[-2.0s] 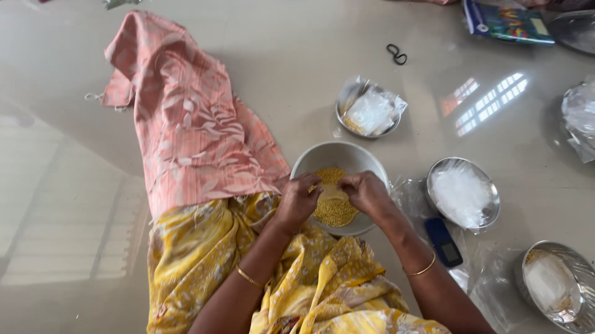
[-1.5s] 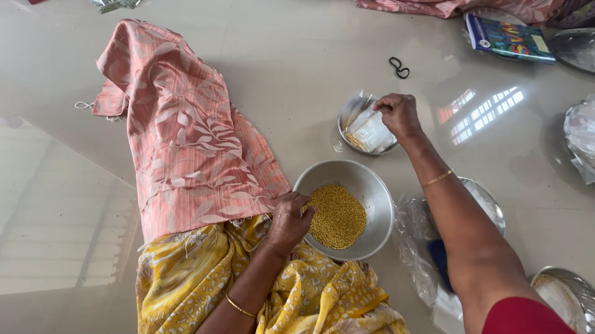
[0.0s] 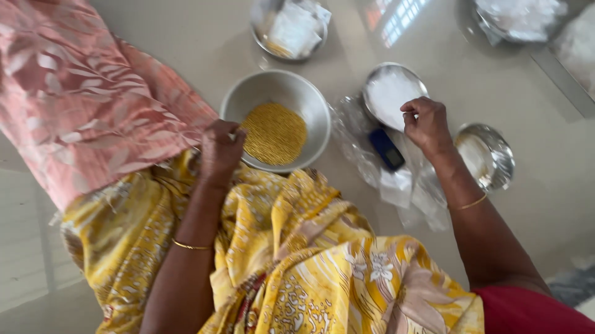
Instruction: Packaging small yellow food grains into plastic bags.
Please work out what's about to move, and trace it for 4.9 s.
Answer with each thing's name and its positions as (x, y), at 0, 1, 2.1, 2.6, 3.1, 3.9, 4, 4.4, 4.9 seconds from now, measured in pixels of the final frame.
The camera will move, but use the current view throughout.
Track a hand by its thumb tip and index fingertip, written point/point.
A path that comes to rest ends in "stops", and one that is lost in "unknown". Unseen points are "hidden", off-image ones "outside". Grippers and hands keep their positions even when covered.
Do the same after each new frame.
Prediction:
small clear plastic bag: (396, 187) (407, 201) (238, 135) (206, 161) (218, 161) (230, 148) stops
left hand: (246, 132)/(241, 125) (234, 142)/(229, 134) (184, 152)/(206, 153) (194, 146)/(198, 157) (240, 174)/(207, 140) (219, 163)/(217, 151) (209, 158)/(213, 150) (207, 160)/(211, 149) (216, 167)/(221, 148)
right hand: (409, 112)/(403, 109) (391, 195)/(390, 183) (257, 131)/(261, 136) (229, 147)/(237, 159) (233, 141)/(241, 161) (256, 126)/(253, 127) (254, 133)/(248, 134) (247, 140)/(244, 121) (240, 137)/(240, 116)

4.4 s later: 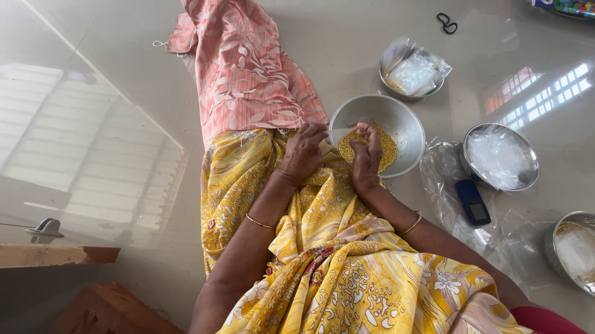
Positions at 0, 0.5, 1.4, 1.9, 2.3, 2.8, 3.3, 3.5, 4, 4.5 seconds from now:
small clear plastic bag: (342, 139) (344, 138) (371, 141) (376, 136) (362, 140) (363, 135) (373, 141) (365, 143) (417, 67) (382, 67)
left hand: (319, 144)/(325, 136) (323, 152)/(334, 138) (361, 143)/(357, 131) (365, 145)/(365, 131) (361, 119)/(364, 130) (354, 129)/(354, 130) (364, 128)/(358, 133) (354, 147)/(356, 144) (344, 133)/(345, 113) (346, 136)/(346, 118)
right hand: (353, 141)/(355, 126) (349, 137)/(354, 121) (391, 147)/(382, 145) (397, 129)/(391, 125) (384, 138)/(378, 127) (380, 142)/(377, 139) (386, 153)/(384, 144) (372, 149)/(373, 129) (422, 78)/(419, 80) (377, 77)/(385, 74)

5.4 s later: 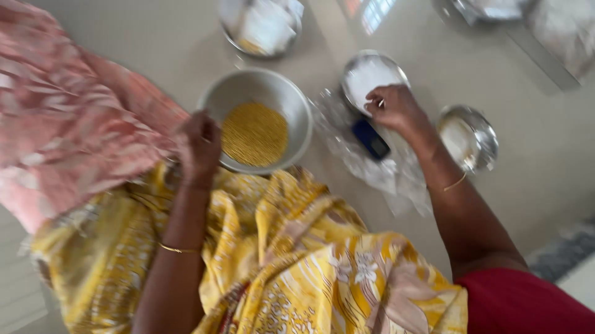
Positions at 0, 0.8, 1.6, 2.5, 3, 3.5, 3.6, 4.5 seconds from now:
small clear plastic bag: hidden (411, 144) (211, 143) (215, 153) (219, 151) (223, 145) (225, 145) (233, 129)
left hand: (212, 119)/(210, 119) (202, 129)/(198, 118) (205, 144)/(211, 148) (211, 152)/(204, 156) (210, 158)/(217, 141) (215, 146)/(217, 136) (224, 141)/(219, 134) (238, 133)/(218, 137)
right hand: (369, 106)/(369, 99) (384, 160)/(383, 159) (239, 145)/(239, 143) (238, 142)/(242, 145) (239, 130)/(241, 135) (238, 140)/(231, 128) (235, 149)/(234, 141) (254, 118)/(235, 105)

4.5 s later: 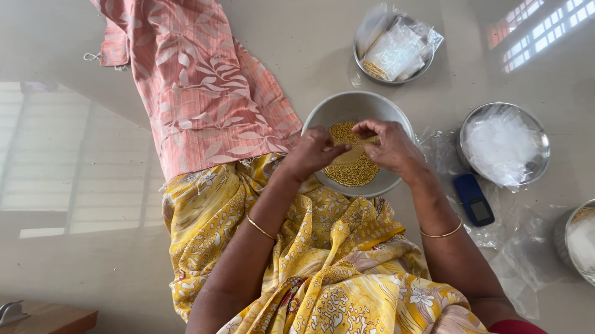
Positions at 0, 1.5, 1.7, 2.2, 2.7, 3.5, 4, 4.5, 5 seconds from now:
small clear plastic bag: (351, 150) (361, 34) (360, 34) (377, 43) stops
left hand: (348, 153)/(328, 152) (334, 144)/(329, 129) (334, 143)/(329, 129) (328, 134)/(316, 112) (312, 136)/(293, 114) (313, 134)/(291, 113) (328, 127)/(302, 106) (332, 116)/(310, 93) (311, 133)/(291, 114)
right hand: (367, 144)/(354, 128) (376, 43)/(373, 50) (370, 48)/(373, 48) (486, 5)/(471, 23) (438, 18)/(423, 34) outside unknown

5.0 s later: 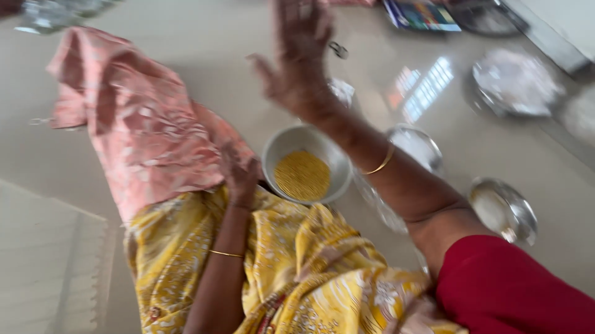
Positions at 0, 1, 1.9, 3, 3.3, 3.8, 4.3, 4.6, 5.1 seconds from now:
small clear plastic bag: hidden (438, 196) (371, 162) (271, 180) (272, 177) (271, 173) (276, 171) (271, 169) (291, 170)
left hand: (252, 158)/(230, 142) (241, 155)/(223, 137) (282, 163)/(286, 157) (281, 179)/(262, 189) (283, 177)/(261, 188) (281, 173)/(261, 184) (267, 183)/(285, 174) (264, 170)/(275, 161) (275, 161)/(285, 157)
right hand: (258, 54)/outside (427, 210)/(447, 209) (380, 158)/(373, 161) (261, 202)/(272, 163) (267, 197)/(269, 168) (273, 190)/(270, 181) (292, 167)/(290, 174) (284, 164)/(283, 168) (308, 182)/(300, 177)

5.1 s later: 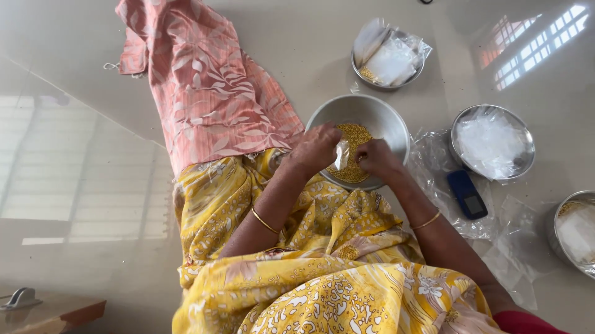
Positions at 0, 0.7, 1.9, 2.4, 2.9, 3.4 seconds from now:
small clear plastic bag: (344, 154) (345, 146) (400, 42) (365, 51) (367, 42) (367, 42)
left hand: (328, 141)/(339, 138) (334, 138)/(334, 138) (326, 138)/(321, 142) (328, 136)/(321, 140) (328, 134)/(324, 137) (324, 135)/(318, 141)
right hand: (360, 166)/(352, 160) (367, 140)/(356, 126) (407, 53)/(406, 53) (360, 72)/(365, 66) (385, 90)/(392, 79) (421, 145)/(421, 142)

